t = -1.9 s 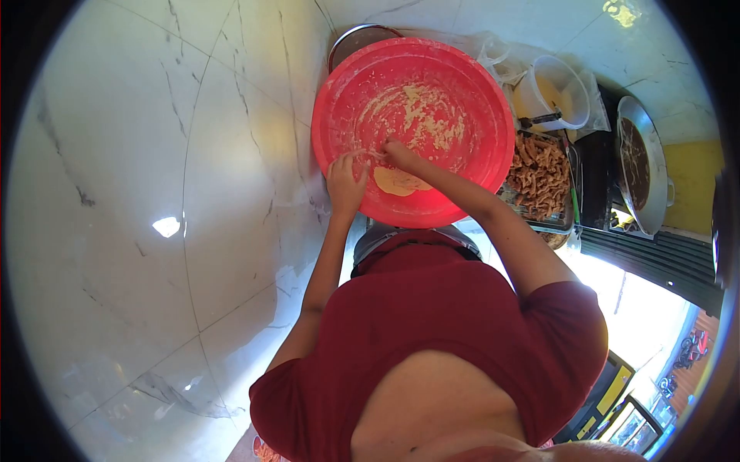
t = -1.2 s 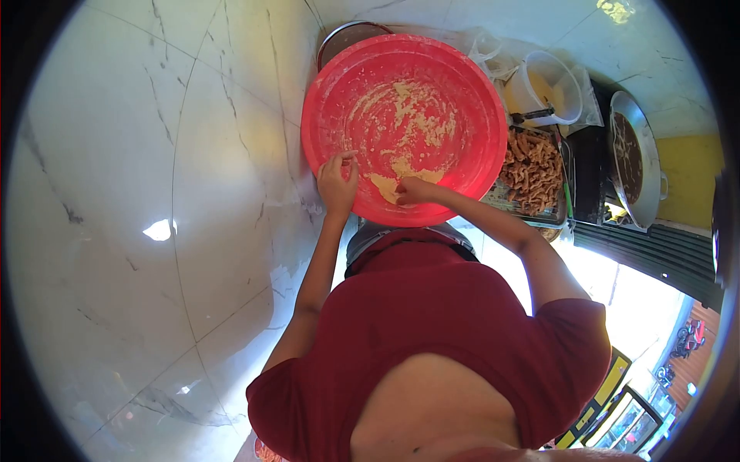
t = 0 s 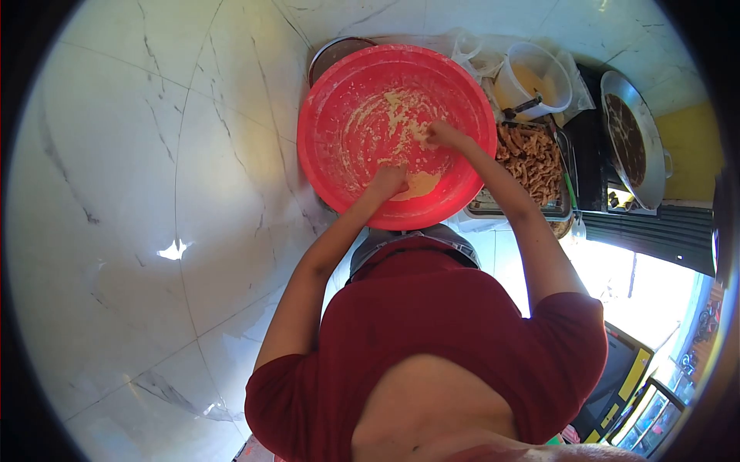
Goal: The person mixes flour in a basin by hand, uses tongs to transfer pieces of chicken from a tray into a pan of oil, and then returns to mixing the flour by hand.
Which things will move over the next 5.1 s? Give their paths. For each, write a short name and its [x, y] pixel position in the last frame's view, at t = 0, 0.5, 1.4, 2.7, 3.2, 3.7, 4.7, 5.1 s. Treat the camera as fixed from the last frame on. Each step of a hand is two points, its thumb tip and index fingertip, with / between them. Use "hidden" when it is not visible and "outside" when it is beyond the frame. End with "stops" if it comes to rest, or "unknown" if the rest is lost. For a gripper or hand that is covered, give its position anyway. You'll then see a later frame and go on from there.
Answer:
flour-coated chicken foot: [380, 167] [354, 160] [360, 161] hidden [398, 168] [357, 154] [346, 171] [349, 171]
flour-coated chicken foot: [422, 135] [401, 136] [389, 137] hidden [407, 168] [419, 143] [378, 161] [379, 118]
heap of yellowish flour: [416, 184] [398, 183] [398, 183] [408, 188] [405, 187] [397, 173] [386, 180] [385, 173]
left hand: [404, 184]/[401, 173] [355, 165]/[350, 159] [363, 165]/[357, 161] [390, 184]/[388, 183] [402, 172]/[402, 172] [362, 157]/[357, 147] [348, 177]/[348, 171] [349, 177]/[349, 173]
right hand: [428, 142]/[428, 140] [401, 145]/[399, 145] [383, 150]/[385, 151] [419, 179]/[417, 172] [406, 173]/[408, 173] [422, 151]/[421, 143] [388, 166]/[380, 162] [376, 124]/[379, 120]

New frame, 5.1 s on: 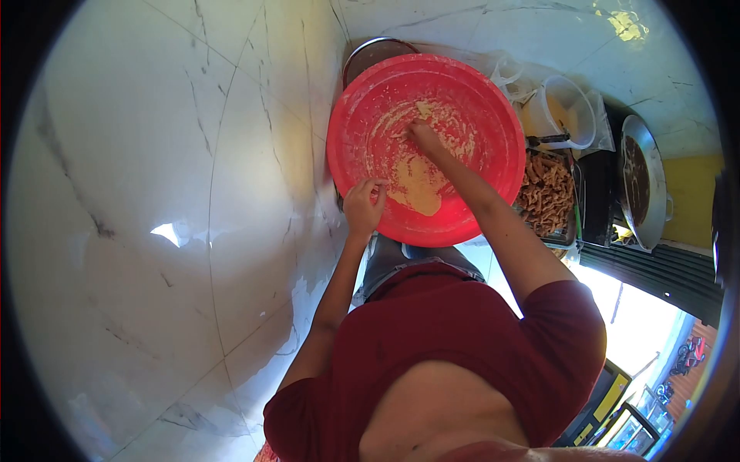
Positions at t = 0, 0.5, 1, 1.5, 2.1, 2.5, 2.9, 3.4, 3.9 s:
flour-coated chicken foot: [409, 127] hidden hidden hidden [408, 180] [400, 167] [392, 156] hidden hidden
heap of yellowish flour: [419, 188] [412, 206] [416, 206] [410, 204] [414, 200] [400, 195] [415, 199] [408, 205] [413, 206]
right hand: [406, 133]/[409, 129] [408, 195]/[412, 193] [422, 199]/[425, 194] [405, 217]/[409, 209] [412, 186]/[411, 185] [401, 198]/[401, 195] [393, 161]/[400, 161] [400, 194]/[400, 195] [415, 215]/[415, 208]

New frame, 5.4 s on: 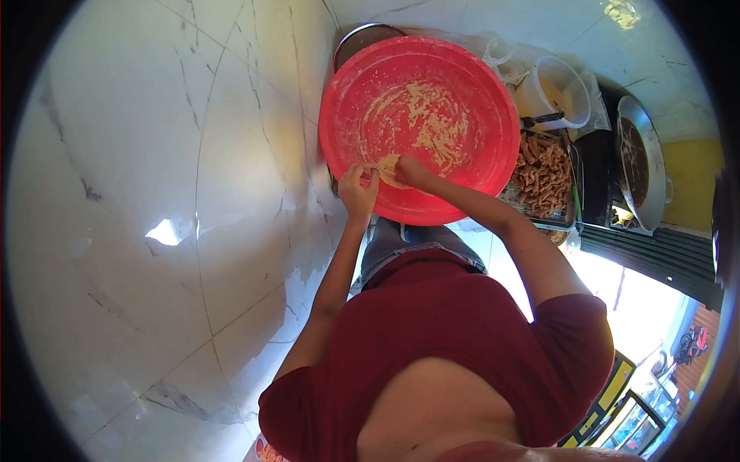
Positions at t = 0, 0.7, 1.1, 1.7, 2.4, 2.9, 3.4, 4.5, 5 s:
flour-coated chicken foot: [371, 166] [371, 166] [374, 166] [375, 166] [375, 165] [426, 146] [420, 137] hidden hidden
flour-coated chicken foot: hidden hidden [416, 120] [412, 148] [430, 155] [445, 161] [473, 141] [477, 133] [478, 132]
heap of yellowish flour: [392, 170] [406, 173] [412, 174] [413, 176] [417, 182] [417, 182] [422, 180] [438, 181] [438, 175]
left hand: [374, 170]/[375, 168] [374, 171]/[375, 168] [375, 170]/[376, 168] [375, 170]/[375, 167] [377, 169]/[379, 166] [431, 152]/[423, 143] [423, 141]/[413, 142] [445, 188]/[437, 187] [436, 186]/[432, 178]
right hand: [397, 176]/[396, 172] [386, 148]/[385, 147] [423, 126]/[421, 126] [414, 154]/[416, 155] [378, 158]/[374, 154] [454, 166]/[453, 162] [481, 150]/[483, 144] [484, 147]/[486, 141] [485, 145]/[486, 139]

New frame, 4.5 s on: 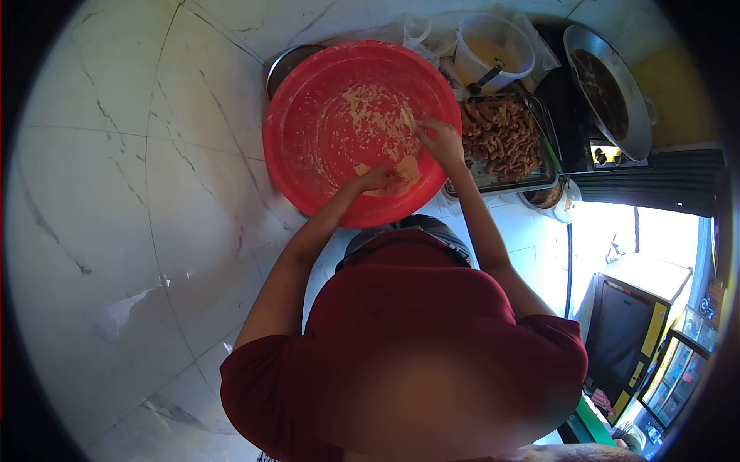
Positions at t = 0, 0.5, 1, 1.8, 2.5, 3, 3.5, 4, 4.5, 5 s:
flour-coated chicken foot: hidden hidden hidden [365, 169] hidden hidden [357, 166] [324, 169] stops
flour-coated chicken foot: [408, 119] [408, 118] [407, 122] [388, 165] [400, 130] [400, 131] [384, 136] hidden hidden hidden
heap of yellowish flour: [397, 177] [398, 170] [395, 175] [394, 179] [386, 171] [392, 174] [384, 171] [372, 170] [355, 148] [364, 146]
left hand: [402, 182]/[397, 183] [397, 183]/[392, 175] [375, 188]/[369, 178] [395, 181]/[388, 174] [372, 172]/[362, 166] [379, 177]/[369, 173] [358, 176]/[350, 175] [329, 181]/[318, 182] stops
right hand: [418, 130]/[421, 124] [418, 128]/[420, 122] [418, 131]/[421, 125] [388, 172]/[391, 161] [399, 144]/[403, 137] [402, 145]/[404, 133] [389, 148]/[391, 143] [392, 187]/[386, 188] [363, 159]/[367, 155] [355, 164]/[355, 162]

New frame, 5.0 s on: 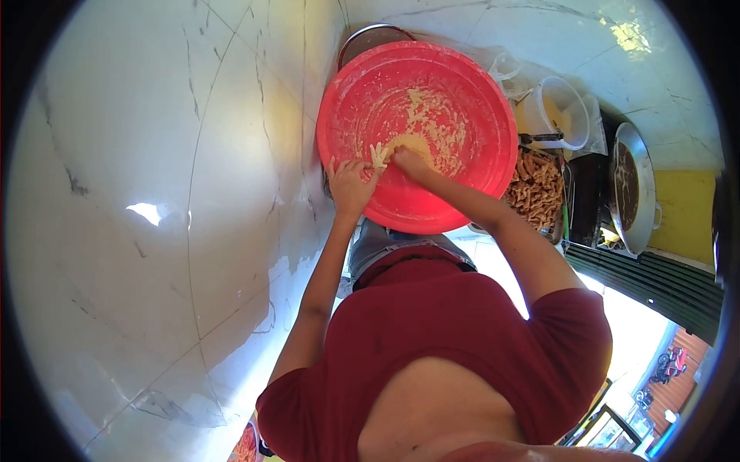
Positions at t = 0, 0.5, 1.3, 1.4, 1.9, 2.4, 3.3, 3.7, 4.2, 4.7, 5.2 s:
flour-coated chicken foot: [378, 155] [378, 155] [377, 155] [379, 156] [377, 129] [386, 135] [383, 142] [381, 146] [379, 134] stops
flour-coated chicken foot: hidden [433, 182] [400, 173] [407, 166] [441, 132] [437, 136] [418, 134] [416, 124] [410, 116] [408, 122] [398, 125]
left hand: [382, 169]/[368, 168] [380, 169]/[369, 168] [381, 169]/[368, 168] [380, 169]/[369, 167] [373, 132]/[370, 129] [382, 143]/[378, 141] [398, 146]/[387, 138] [384, 152]/[376, 152] [379, 140]/[371, 143] stops
right hand: [395, 161]/[396, 159] [445, 191]/[445, 191] [405, 180]/[404, 177] [403, 162]/[402, 159] [443, 134]/[445, 137] [436, 144]/[437, 143] [416, 138]/[423, 132] [418, 130]/[420, 125] [414, 126]/[413, 124] [410, 130]/[409, 123] [407, 137]/[403, 134]

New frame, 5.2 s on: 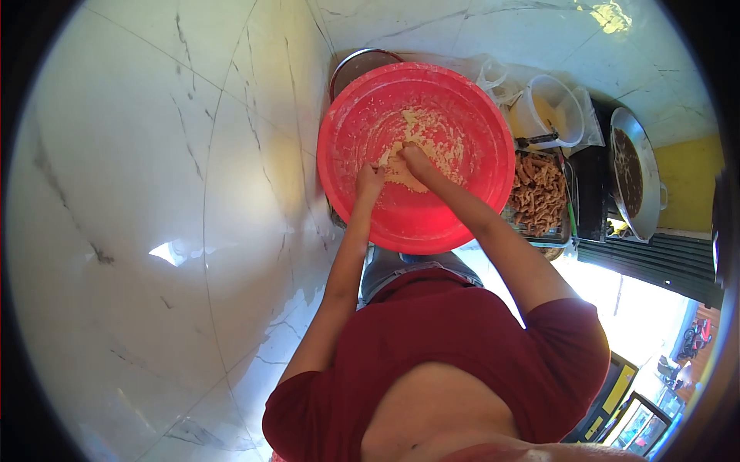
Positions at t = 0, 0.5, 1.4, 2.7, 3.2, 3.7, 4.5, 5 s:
flour-coated chicken foot: [382, 162] [383, 160] [385, 162] [400, 152] [398, 154] [397, 155] hidden hidden
flour-coated chicken foot: [397, 148] [406, 143] [417, 179] [429, 165] [448, 166] [448, 165] [442, 164] [426, 166]
heap of yellowish flour: [402, 169] [403, 167] [406, 161] [416, 164] [421, 164] [417, 166] [421, 162] [413, 162]
left hand: [383, 165]/[376, 168] [385, 163]/[378, 166] [387, 165]/[379, 168] [405, 169]/[397, 160] [404, 167]/[400, 165] [399, 163]/[395, 160] [417, 168]/[414, 164] [399, 171]/[394, 169]
right hand: [407, 158]/[402, 156] [408, 151]/[406, 148] [419, 182]/[417, 179] [430, 172]/[433, 168] [450, 167]/[454, 168] [449, 168]/[453, 170] [446, 168]/[447, 167] [428, 172]/[431, 167]

